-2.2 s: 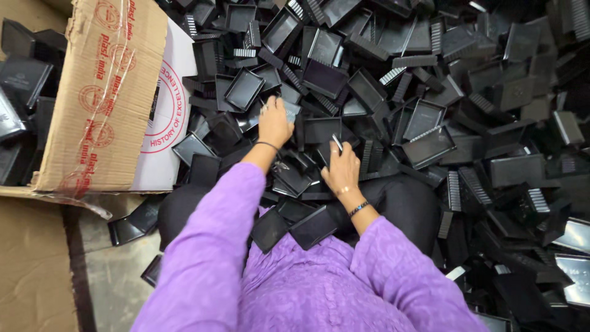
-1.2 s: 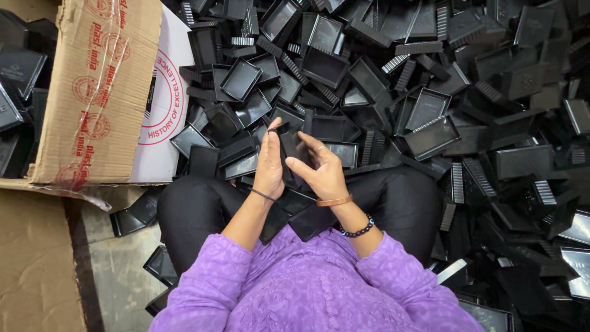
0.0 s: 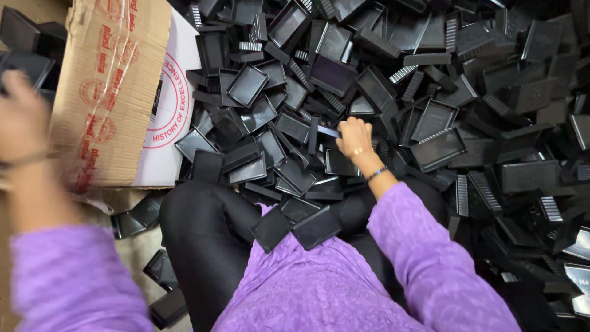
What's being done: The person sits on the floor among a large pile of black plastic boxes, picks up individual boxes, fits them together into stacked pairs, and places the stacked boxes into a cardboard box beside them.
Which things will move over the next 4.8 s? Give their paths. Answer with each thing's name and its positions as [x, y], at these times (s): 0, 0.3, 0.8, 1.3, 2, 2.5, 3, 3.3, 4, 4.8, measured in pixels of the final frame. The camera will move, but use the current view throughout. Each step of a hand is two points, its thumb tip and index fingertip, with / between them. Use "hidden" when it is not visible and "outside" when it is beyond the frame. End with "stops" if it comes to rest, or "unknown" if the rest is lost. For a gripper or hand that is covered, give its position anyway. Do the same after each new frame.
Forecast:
black plastic box lid: [292, 124] [297, 130] [290, 131] [276, 159] [290, 164] [284, 176] [26, 69] hidden hidden hidden
black plastic box half: [323, 134] [327, 157] [336, 147] [297, 160] [297, 166] [286, 178] [27, 69] hidden hidden hidden
black plastic box half: hidden hidden hidden [327, 140] [327, 140] [327, 140] [327, 142] [339, 166] [337, 136] [296, 163]
black plastic box lid: hidden hidden hidden hidden hidden hidden hidden [286, 122] [296, 141] [286, 157]
right hand: [339, 139]/[343, 129] [325, 177]/[334, 158] [331, 161]/[338, 143] [293, 180]/[302, 157] [292, 189]/[297, 166] [293, 189]/[292, 174] [324, 139]/[340, 138] [339, 154]/[345, 138] [337, 149]/[345, 137] [288, 181]/[296, 157]

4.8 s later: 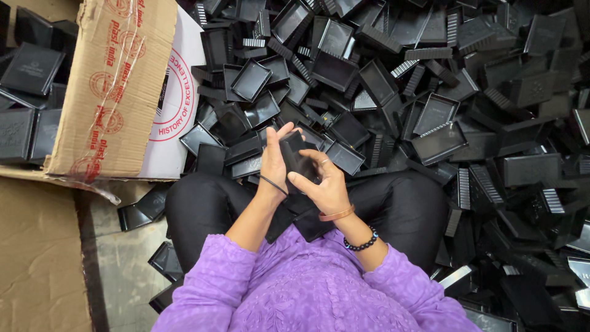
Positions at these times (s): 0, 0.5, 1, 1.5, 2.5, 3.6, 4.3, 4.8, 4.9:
black plastic box half: [300, 159] [273, 174] [35, 64] hidden hidden hidden hidden hidden hidden
black plastic box lid: [290, 154] [269, 172] [36, 64] hidden hidden hidden hidden hidden hidden
black plastic box lid: [252, 80] [252, 80] [252, 80] [259, 82] [263, 116] [40, 51] hidden hidden hidden
ribbed black plastic box half: hidden hidden [305, 140] [327, 155] [284, 134] [40, 51] hidden hidden hidden
black plastic box lid: hidden hidden hidden hidden hidden hidden [288, 135] [274, 149] [283, 149]
black plastic box half: hidden hidden hidden hidden hidden [317, 146] [320, 138] [294, 155] [295, 154]
left hand: [268, 133]/[293, 126] [276, 169]/[270, 138] [90, 64]/outside [262, 85]/[241, 62] [264, 118]/[287, 121] [101, 69]/[67, 62] [269, 115]/[274, 117] [253, 127]/[277, 115] [258, 129]/[282, 118]
right hand: [292, 178]/[300, 153] [284, 185]/[285, 171] [311, 146]/[316, 137] [329, 171]/[336, 160] [286, 152]/[294, 128] [318, 168]/[321, 152] [318, 147]/[322, 133] [290, 168]/[299, 144] [289, 169]/[298, 145]

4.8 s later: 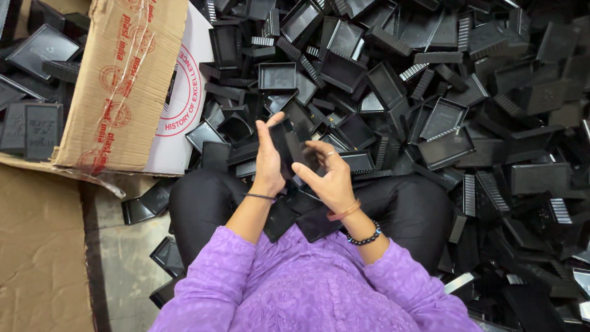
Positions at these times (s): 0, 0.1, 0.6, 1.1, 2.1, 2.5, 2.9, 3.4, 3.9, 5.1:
black plastic box half: [300, 155] [301, 153] [285, 153] hidden hidden hidden hidden hidden hidden hidden
black plastic box lid: hidden hidden hidden hidden [260, 144] [284, 152] [282, 150] [280, 187] [48, 53] hidden
ribbed black plastic box half: hidden hidden [354, 162] [345, 166] [328, 161] [315, 151] [293, 152] [280, 185] [48, 54] hidden
left hand: [259, 125]/[284, 114] [265, 127]/[288, 117] [283, 155]/[276, 137] [112, 70]/[89, 44] [248, 126]/[273, 121] [266, 132]/[295, 132] [273, 139]/[286, 129] [272, 165]/[265, 171] [66, 63]/outside [313, 124]/[309, 116]
right hand: [295, 168]/[306, 143] [295, 169]/[304, 144] [289, 178]/[293, 162] [350, 167]/[347, 154] [311, 170]/[338, 153] [309, 156]/[320, 138] [290, 161]/[299, 140] [284, 201]/[289, 183] [280, 133]/[288, 137] [346, 176]/[358, 166]

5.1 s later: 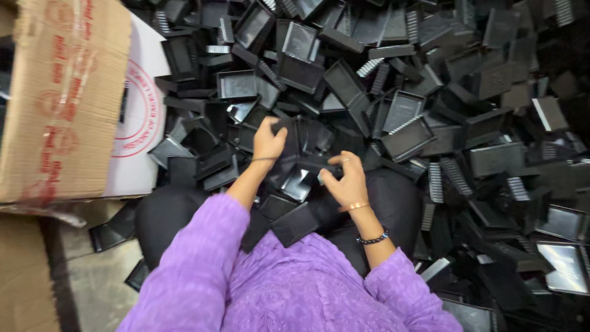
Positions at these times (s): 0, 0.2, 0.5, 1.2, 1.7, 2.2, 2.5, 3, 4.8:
black plastic box lid: [288, 136] [268, 160] [268, 157] [267, 160] [261, 164] outside hidden hidden hidden
black plastic box half: [318, 167] [304, 178] [289, 147] [282, 158] [266, 167] outside hidden hidden hidden
black plastic box lid: hidden hidden hidden hidden hidden [262, 139] [258, 158] [231, 170] outside
black plastic box half: hidden hidden hidden hidden hidden hidden [271, 126] [270, 127] outside
left hand: [284, 126]/[279, 119] [254, 149]/[261, 133] [250, 138]/[271, 126] [238, 141]/[267, 130] [269, 164]/[253, 138] unknown
right hand: [322, 175]/[332, 164] [307, 183]/[318, 174] [290, 170]/[305, 163] [281, 185]/[288, 154] [272, 192]/[274, 170] [267, 135]/[271, 120] [272, 152]/[273, 146] [275, 134]/[282, 123] [284, 170]/[274, 149]

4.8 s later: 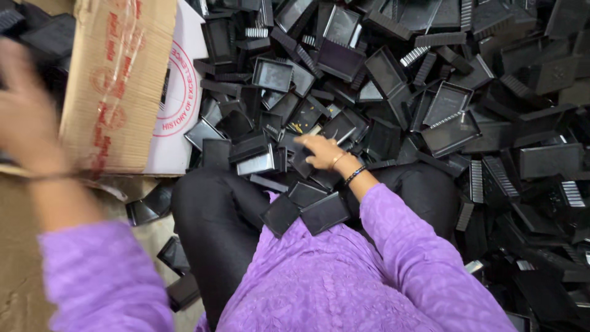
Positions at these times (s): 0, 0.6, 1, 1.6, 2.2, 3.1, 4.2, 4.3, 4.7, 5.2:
black plastic box lid: [304, 159] [280, 158] [284, 168] [285, 149] [295, 156] [26, 48] hidden hidden hidden hidden
ribbed black plastic box half: hidden hidden [322, 101] [310, 130] [302, 156] [26, 48] hidden hidden hidden hidden
black plastic box lid: hidden hidden hidden hidden hidden [294, 122] [304, 155] [303, 146] [290, 151] [132, 113]
ribbed black plastic box half: hidden hidden hidden hidden hidden hidden [315, 134] [315, 138] [297, 151] [132, 113]
left hand: [79, 71]/[23, 58] [269, 136]/[266, 127] [277, 143]/[285, 138] [266, 118]/[285, 121] [271, 123]/[300, 128] [113, 96]/[60, 85] [297, 113]/[311, 117] [291, 112]/[308, 110] [264, 115]/[294, 117] [127, 112]/[121, 111]
right hand: [308, 161]/[300, 139] [306, 137]/[311, 130] [330, 116]/[333, 106] [308, 157]/[317, 131] [299, 182]/[306, 155] [298, 140]/[303, 142] [320, 153]/[323, 135] [310, 160]/[318, 134] [294, 173]/[303, 142] [310, 135]/[312, 125]

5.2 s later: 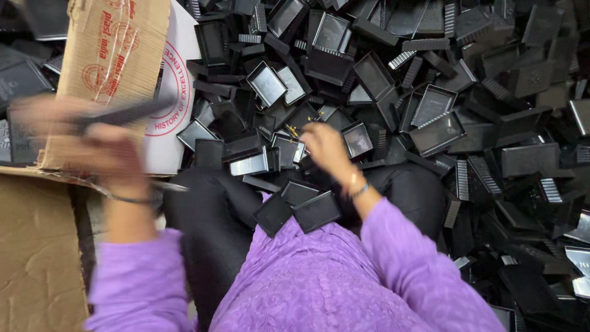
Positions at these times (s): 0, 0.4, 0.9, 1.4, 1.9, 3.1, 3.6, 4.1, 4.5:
black plastic box lid: [124, 114] outside hidden hidden hidden hidden hidden hidden hidden
ribbed black plastic box half: [124, 114] outside hidden hidden hidden hidden hidden hidden hidden
black plastic box lid: hidden hidden [234, 125] [238, 134] [287, 153] [28, 131] hidden hidden hidden
black plastic box half: hidden hidden [325, 137] [326, 127] [296, 153] [28, 131] hidden hidden hidden
black plastic box lid: hidden hidden hidden hidden hidden [322, 165] [288, 172] [270, 164] [298, 182]
black plastic box half: hidden hidden hidden hidden [358, 139] [358, 139] [358, 139] [371, 144] [319, 154]
left hand: [120, 113]/[113, 112] [126, 108]/[100, 89] [250, 142]/[249, 134] [228, 133]/[232, 122] [273, 131]/[283, 127] [68, 105]/[18, 100] [292, 146]/[295, 139] [272, 151]/[266, 138] [307, 145]/[311, 149]
right hand: [303, 138]/[304, 129] [307, 114]/[308, 104] [328, 153]/[336, 134] [324, 146]/[335, 119] [297, 165]/[305, 137] [320, 150]/[334, 139] [302, 153]/[302, 145] [341, 147]/[354, 137] [326, 155]/[332, 134]

